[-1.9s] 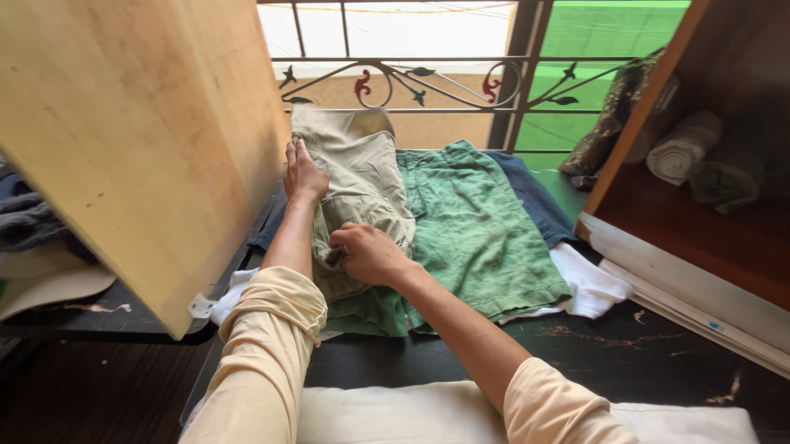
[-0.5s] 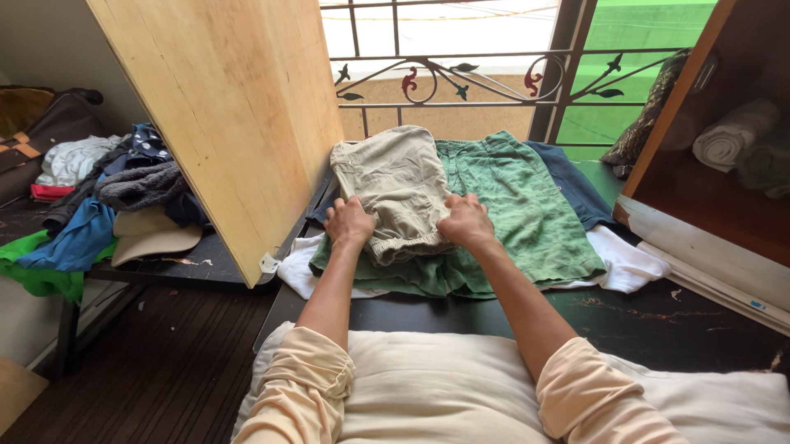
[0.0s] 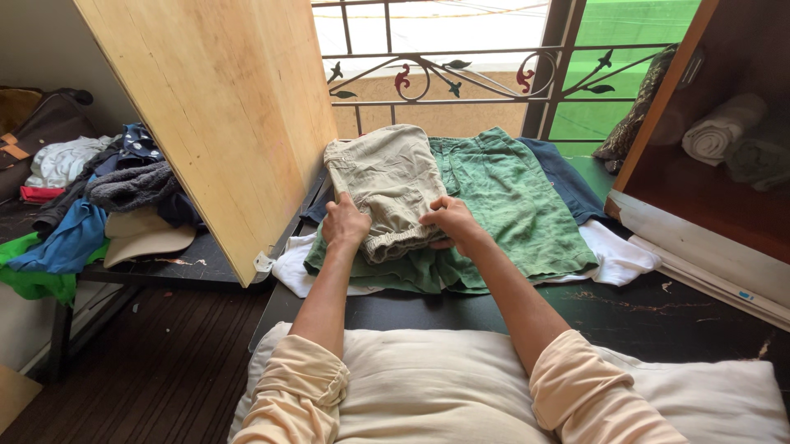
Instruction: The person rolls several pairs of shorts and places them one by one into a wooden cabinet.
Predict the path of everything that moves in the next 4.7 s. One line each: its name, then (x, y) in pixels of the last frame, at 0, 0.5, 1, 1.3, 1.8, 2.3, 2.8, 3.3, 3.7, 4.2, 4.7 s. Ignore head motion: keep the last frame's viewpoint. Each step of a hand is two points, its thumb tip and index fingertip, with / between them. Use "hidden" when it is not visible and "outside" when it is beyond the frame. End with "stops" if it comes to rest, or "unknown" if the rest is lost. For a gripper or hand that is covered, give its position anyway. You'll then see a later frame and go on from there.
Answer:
khaki shorts: (389, 191) (388, 180) (399, 193) (396, 215) (402, 218) (396, 219) (385, 219) (381, 221) stops
left hand: (365, 215)/(342, 196) (357, 197)/(343, 180) (355, 194)/(360, 187) (351, 219)/(354, 223) (433, 188)/(432, 176) (427, 192)/(423, 172) (390, 169)/(372, 145) (386, 184)/(396, 156) (381, 188)/(364, 168) (373, 202)/(390, 168) (374, 225)/(384, 201)
right hand: (420, 219)/(427, 210) (429, 197)/(432, 183) (443, 204)/(438, 207) (450, 253)/(444, 244) (441, 219)/(446, 203) (429, 233)/(414, 221) (414, 236)/(398, 216) (392, 270)/(371, 251) (385, 243)/(381, 235) (391, 247)/(390, 241) (405, 274)/(416, 256)

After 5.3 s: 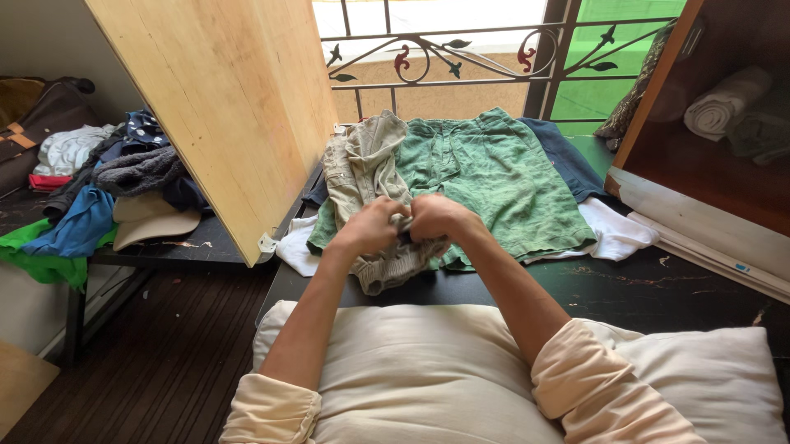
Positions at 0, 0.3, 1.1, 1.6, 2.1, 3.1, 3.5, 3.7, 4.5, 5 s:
left hand: (396, 231)/(408, 212) (412, 260)/(406, 214) (395, 213)/(375, 223) (407, 229)/(399, 212) (385, 237)/(384, 171) (385, 254)/(385, 230) (399, 262)/(400, 226) (393, 251)/(395, 232) (389, 252)/(398, 208) (392, 255)/(408, 211)
right hand: (419, 238)/(417, 231) (411, 221)/(419, 212) (394, 243)/(382, 192) (410, 225)/(404, 195) (418, 200)/(422, 189) (409, 233)/(405, 219) (419, 218)/(416, 221) (422, 222)/(418, 221) (422, 249)/(416, 221) (421, 249)/(423, 238)

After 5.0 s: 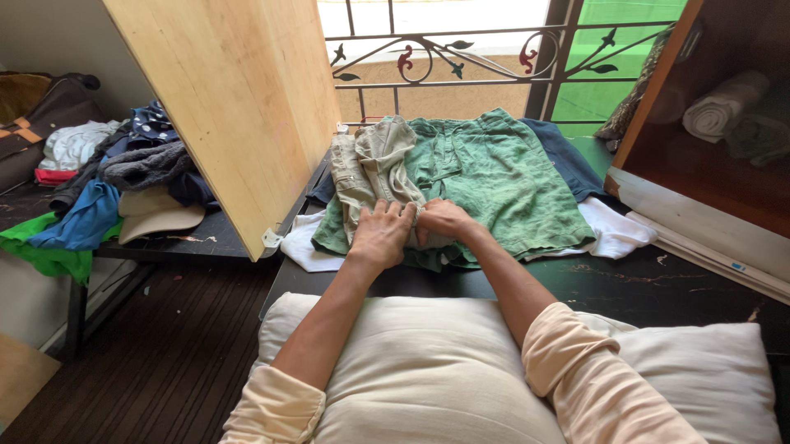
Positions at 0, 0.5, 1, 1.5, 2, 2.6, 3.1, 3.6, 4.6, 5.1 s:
left hand: (394, 248)/(410, 204) (394, 235)/(397, 219) (388, 235)/(394, 222) (391, 249)/(409, 202) (390, 231)/(398, 212) (389, 251)/(409, 206) (382, 250)/(387, 215) (388, 250)/(405, 202) (388, 256)/(395, 208) (390, 260)/(398, 221)
right hand: (422, 243)/(424, 232) (421, 243)/(415, 221) (417, 242)/(417, 227) (419, 239)/(420, 238) (413, 245)/(407, 210) (421, 240)/(407, 225) (409, 244)/(394, 200) (415, 241)/(416, 228) (416, 246)/(405, 225) (415, 253)/(399, 216)

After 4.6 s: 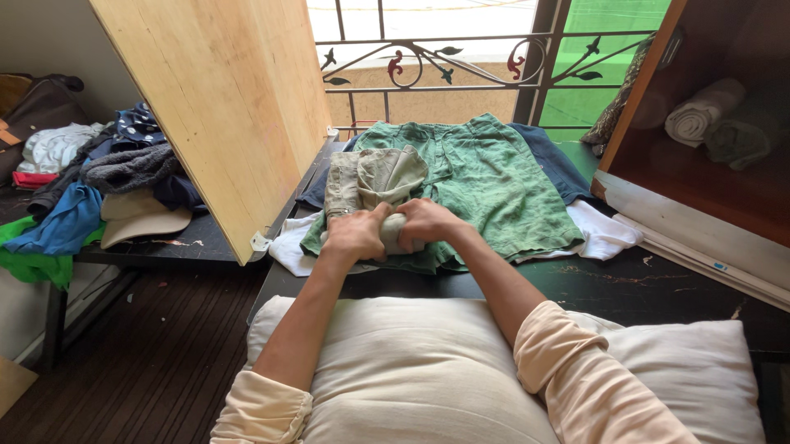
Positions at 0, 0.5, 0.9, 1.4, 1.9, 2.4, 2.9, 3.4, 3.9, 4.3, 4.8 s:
khaki shorts: (377, 202) (375, 206) (378, 210) (379, 209) (375, 212) (380, 210) (374, 215) (385, 214) (379, 225) (386, 229) (374, 236)
left hand: (380, 260)/(388, 212) (383, 264)/(391, 225) (386, 268)/(390, 224) (382, 255)/(388, 221) (375, 260)/(383, 219) (379, 248)/(390, 208) (367, 260)/(372, 234) (368, 240)/(379, 208) (368, 259)/(373, 221) (397, 259)/(390, 221) (395, 222)/(370, 212)
right hand: (409, 250)/(398, 229) (408, 257)/(392, 220) (418, 254)/(408, 239) (416, 247)/(407, 232) (410, 250)/(396, 223) (420, 238)/(411, 220) (406, 255)/(387, 215) (414, 238)/(407, 215) (413, 247)/(404, 228) (420, 236)/(411, 225) (407, 247)/(393, 205)

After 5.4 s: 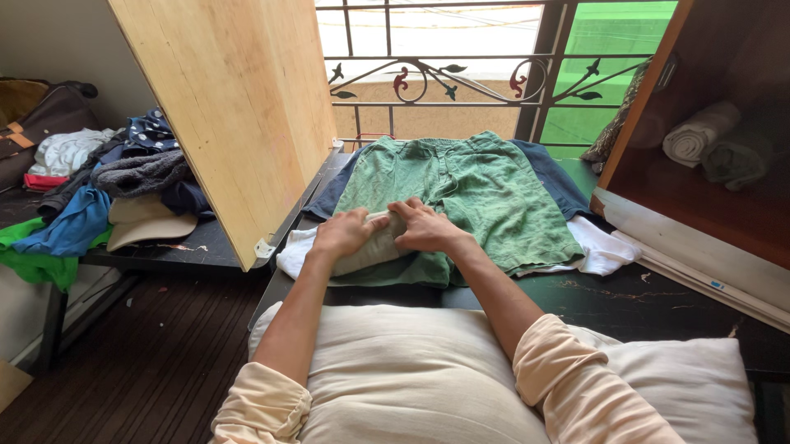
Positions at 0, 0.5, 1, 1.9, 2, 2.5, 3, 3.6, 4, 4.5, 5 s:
khaki shorts: (372, 242) (369, 232) (376, 206) (407, 205) (413, 202) (416, 203) (421, 216) (415, 209) (419, 209) (421, 204) (431, 208)
left hand: (387, 218)/(365, 215) (364, 195)/(358, 219) (348, 189)/(371, 196) (383, 196)/(410, 204) (384, 189)/(406, 195) (405, 199)/(420, 207) (433, 226)/(405, 196) (418, 214)/(414, 191) (414, 197)/(433, 208) (395, 207)/(407, 191) (430, 224)/(402, 196)
right hand: (399, 249)/(390, 204) (395, 241)/(398, 182) (374, 185)/(399, 175) (411, 159)/(423, 151) (413, 160)/(444, 149) (436, 151)/(448, 147) (420, 170)/(435, 156) (420, 154)/(439, 143) (421, 160)/(426, 156) (430, 155)/(438, 153) (435, 160)/(453, 161)

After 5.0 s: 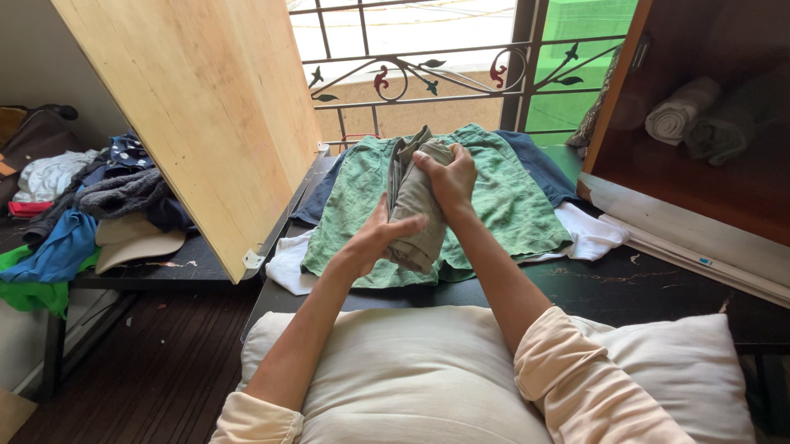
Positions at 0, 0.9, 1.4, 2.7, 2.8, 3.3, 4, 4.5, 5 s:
khaki shorts: (417, 203) (415, 220) (410, 215) (446, 211) (458, 211) (572, 192) (675, 157) (648, 159) (649, 156)
left hand: (416, 220)/(388, 193) (422, 226)/(403, 190) (415, 214)/(405, 195) (450, 195)/(451, 186) (465, 193)/(466, 186) (593, 180)/(575, 167) (694, 147)/(661, 133) (662, 159)/(630, 129) (649, 151)/(625, 125)
right hand: (417, 155)/(437, 155) (418, 154)/(425, 158) (410, 149)/(426, 148) (437, 132)/(450, 133) (451, 129)/(463, 132) (591, 104)/(597, 109) (702, 123)/(726, 109) (677, 165)/(681, 145) (635, 179)/(662, 155)

